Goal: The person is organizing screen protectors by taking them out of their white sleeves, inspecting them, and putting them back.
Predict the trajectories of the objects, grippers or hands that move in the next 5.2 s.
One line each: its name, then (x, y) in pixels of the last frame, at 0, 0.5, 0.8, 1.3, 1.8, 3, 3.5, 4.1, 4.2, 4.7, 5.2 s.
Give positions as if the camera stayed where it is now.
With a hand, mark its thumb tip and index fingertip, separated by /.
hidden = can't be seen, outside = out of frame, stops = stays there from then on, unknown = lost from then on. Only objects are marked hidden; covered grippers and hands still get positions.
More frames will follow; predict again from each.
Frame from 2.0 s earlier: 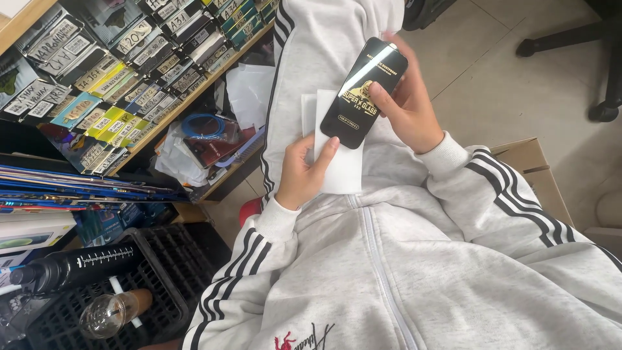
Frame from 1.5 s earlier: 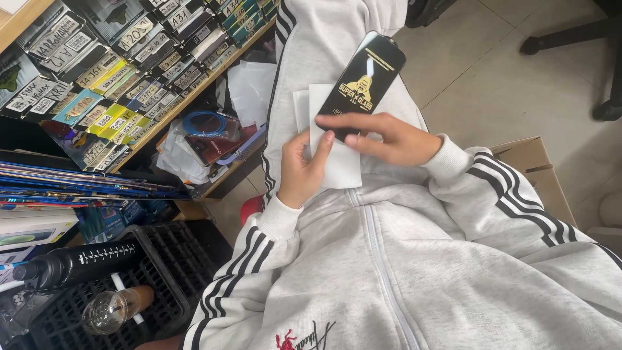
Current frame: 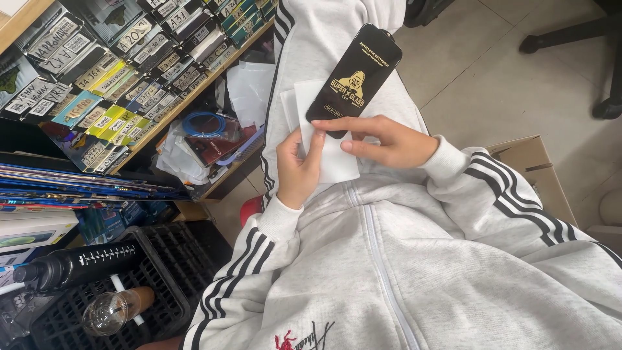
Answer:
black screen protector with gold print: (354, 82) (349, 79) (346, 75) (342, 74) (342, 74) (354, 85) stops
left hand: (320, 131)/(327, 137) (319, 128)/(327, 126) (318, 121)/(326, 144) (317, 119)/(324, 142) (313, 128)/(322, 125) (324, 126)/(325, 150) (326, 123)/(329, 149) (324, 130)/(326, 151) (324, 130)/(326, 150) (326, 125)/(327, 149) (326, 123)/(328, 147)
right hand: (344, 145)/(316, 125) (364, 105)/(348, 71) (349, 142)/(324, 129) (347, 132)/(322, 103) (368, 100)/(361, 55) (344, 142)/(318, 117) (349, 128)/(326, 99) (342, 153)/(315, 126) (344, 145)/(318, 120) (343, 146)/(317, 113) (355, 121)/(338, 83)

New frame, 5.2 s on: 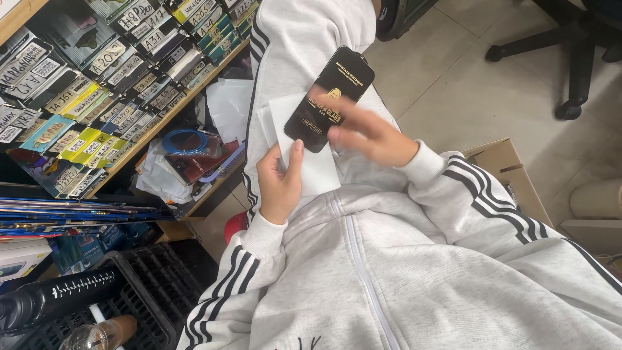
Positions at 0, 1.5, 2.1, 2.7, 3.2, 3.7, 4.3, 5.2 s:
left hand: (304, 137)/(308, 160) (295, 132)/(302, 158) (307, 137)/(310, 163) (302, 144)/(310, 142) (305, 140)/(308, 163) (305, 137)/(309, 162) (300, 143)/(308, 138) (299, 134)/(307, 158)
right hand: (332, 134)/(313, 98) (331, 169)/(303, 152) (337, 118)/(339, 58) (336, 118)/(330, 71) (323, 173)/(291, 138) (334, 123)/(333, 64) (341, 107)/(348, 52) (329, 139)/(308, 102)

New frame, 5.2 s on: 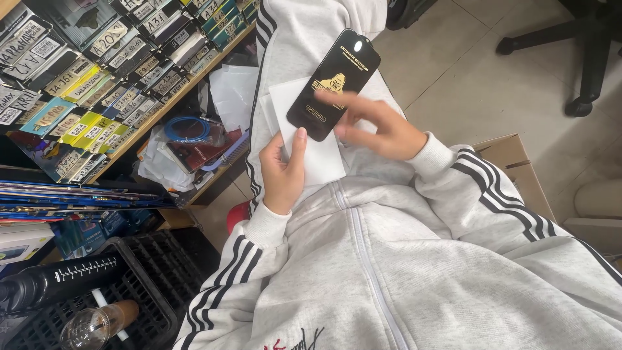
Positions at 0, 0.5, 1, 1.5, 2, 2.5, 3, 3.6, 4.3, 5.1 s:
right hand: (336, 129)/(315, 90) (344, 126)/(322, 105) (337, 137)/(313, 118) (337, 136)/(314, 109) (329, 156)/(302, 119) (327, 151)/(300, 111) (328, 152)/(302, 118) (335, 125)/(319, 73) (331, 138)/(311, 89) (331, 135)/(316, 74)

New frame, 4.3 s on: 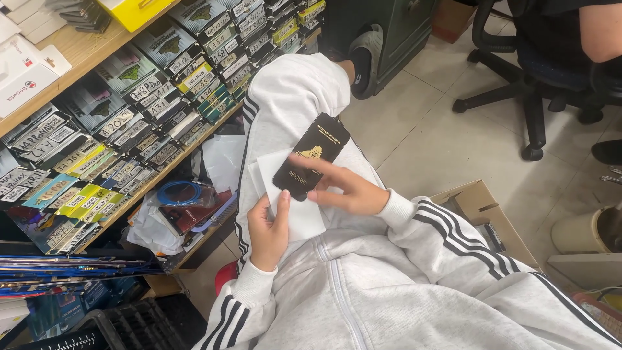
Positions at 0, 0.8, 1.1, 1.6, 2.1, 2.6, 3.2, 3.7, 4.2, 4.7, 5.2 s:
black screen protector with gold print: (312, 157) (311, 157) (312, 158) (312, 158) (307, 153) (313, 154) (358, 115) (341, 125) (331, 142) (330, 142) (323, 148)
white paper sleeve: (295, 205) (295, 206) (295, 206) (295, 206) (293, 205) (294, 207) (303, 200) (308, 203) (308, 203) (312, 202) (314, 202)
white paper sleeve: hidden hidden hidden hidden hidden (254, 176) (273, 180) (278, 181) stops
left hand: (289, 185)/(293, 210) (289, 185)/(294, 211) (290, 185)/(294, 211) (292, 186)/(296, 210) (286, 186)/(291, 208) (289, 185)/(295, 208) (305, 192)/(304, 214) (306, 191)/(305, 215) (308, 191)/(307, 214) (309, 192)/(312, 208) (307, 199)/(312, 198)
right hand: (309, 195)/(289, 156) (309, 193)/(293, 145) (312, 189)/(304, 131) (313, 185)/(304, 137) (314, 201)/(287, 178) (320, 170)/(311, 161) (360, 131)/(353, 128) (343, 141)/(335, 140) (331, 159)/(327, 161) (328, 159)/(329, 117) (325, 168)/(323, 122)

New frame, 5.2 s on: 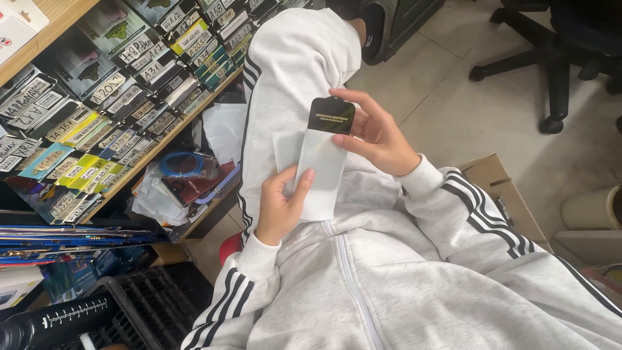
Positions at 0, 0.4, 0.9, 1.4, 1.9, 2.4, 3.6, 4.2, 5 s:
white paper sleeve: (320, 175) (320, 173) (324, 161) (436, 104) (477, 189) (459, 220) hidden hidden hidden
white paper sleeve: (287, 152) (285, 153) (288, 154) (302, 173) (306, 174) (306, 174) (300, 181) stops
right hand: (332, 138)/(331, 87) (328, 144)/(318, 99) (333, 143)/(320, 113) (464, 87)/(467, 76) (504, 183)/(505, 184) (474, 219)/(478, 218) (384, 82)/(379, 75) (319, 149)/(309, 140) (317, 150)/(305, 137)

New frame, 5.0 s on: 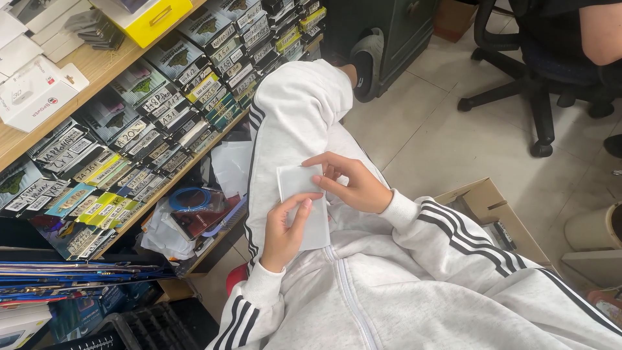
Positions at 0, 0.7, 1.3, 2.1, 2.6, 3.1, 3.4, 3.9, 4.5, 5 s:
white paper sleeve: (303, 207) (303, 207) (305, 206) (312, 203) (317, 196) (326, 168) (317, 188) (320, 192) (318, 190) (306, 210)
white paper sleeve: hidden hidden hidden hidden (290, 182) (298, 219) (297, 224) (293, 185) (287, 181) (286, 182)
black screen protector with gold print: hidden hidden hidden hidden hidden hidden hidden (335, 145) (365, 126) (329, 161)
left hand: (309, 198)/(322, 194) (309, 198)/(322, 193) (316, 203)/(327, 198) (319, 205)/(324, 191) (312, 204)/(320, 189) (300, 196)/(292, 169) (311, 199)/(318, 198) (317, 200)/(323, 199) (304, 199)/(317, 198) (316, 200)/(321, 213)
right hand: (316, 178)/(306, 166) (316, 174)/(307, 166) (318, 165)/(304, 164) (316, 173)/(312, 160) (330, 160)/(330, 152) (343, 138)/(344, 126) (345, 139)/(333, 145) (346, 138)/(341, 144) (388, 109)/(368, 100) (343, 141)/(339, 153)

